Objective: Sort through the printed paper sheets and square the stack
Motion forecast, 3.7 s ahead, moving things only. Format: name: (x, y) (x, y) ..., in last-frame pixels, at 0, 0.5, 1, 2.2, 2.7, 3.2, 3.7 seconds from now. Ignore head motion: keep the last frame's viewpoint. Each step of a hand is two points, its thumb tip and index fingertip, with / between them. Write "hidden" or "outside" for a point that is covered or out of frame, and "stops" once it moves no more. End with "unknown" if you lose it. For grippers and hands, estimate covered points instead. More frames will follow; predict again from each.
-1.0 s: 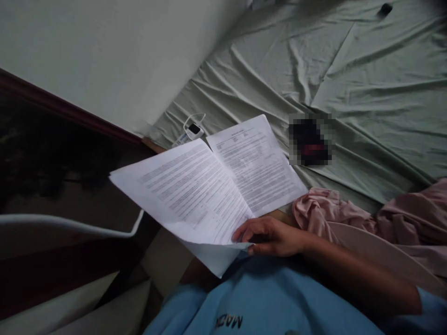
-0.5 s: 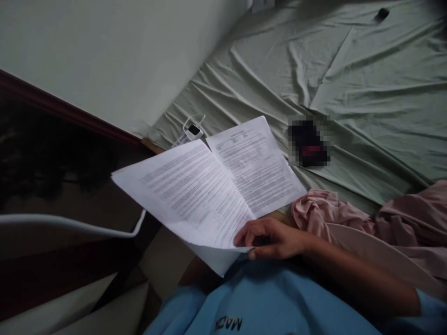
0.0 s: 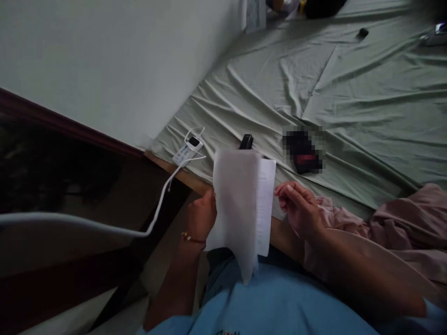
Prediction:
stack of printed white paper sheets: (229, 207) (240, 211) (254, 209) (266, 216) stops
right hand: (285, 186)/(281, 195) (275, 186)/(278, 173) (270, 192)/(269, 193) (263, 165)/(265, 170) (258, 165)/(260, 171) (259, 166)/(256, 169) (247, 168)/(250, 174)

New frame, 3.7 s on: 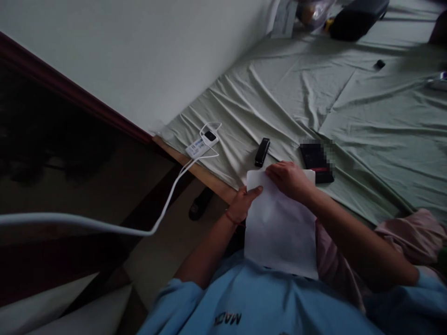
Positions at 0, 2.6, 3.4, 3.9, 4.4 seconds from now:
stack of printed white paper sheets: (281, 221) (275, 218) (278, 210) (272, 194) (276, 194)
left hand: (265, 187)/(264, 187) (256, 177)/(253, 185) (254, 200)/(254, 194) (249, 191)/(249, 195) (247, 189)/(251, 190)
right hand: (267, 171)/(267, 177) (282, 164)/(275, 154) (306, 188)/(298, 187) (300, 191)/(299, 194) (303, 190)/(307, 201)

